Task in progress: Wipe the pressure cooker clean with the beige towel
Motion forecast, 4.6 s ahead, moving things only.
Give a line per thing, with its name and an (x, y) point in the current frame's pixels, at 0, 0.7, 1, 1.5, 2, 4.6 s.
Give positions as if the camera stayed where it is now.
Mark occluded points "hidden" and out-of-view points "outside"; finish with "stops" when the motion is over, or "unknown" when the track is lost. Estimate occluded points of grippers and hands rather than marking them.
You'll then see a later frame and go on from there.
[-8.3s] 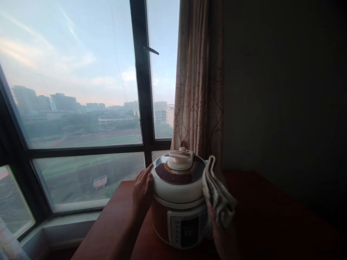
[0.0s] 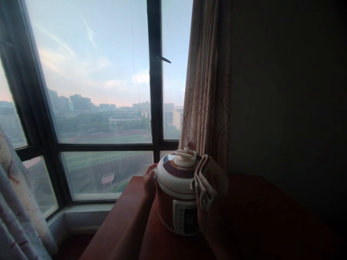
beige patterned towel: hidden (192, 222) (188, 202) (213, 205) (204, 228) hidden

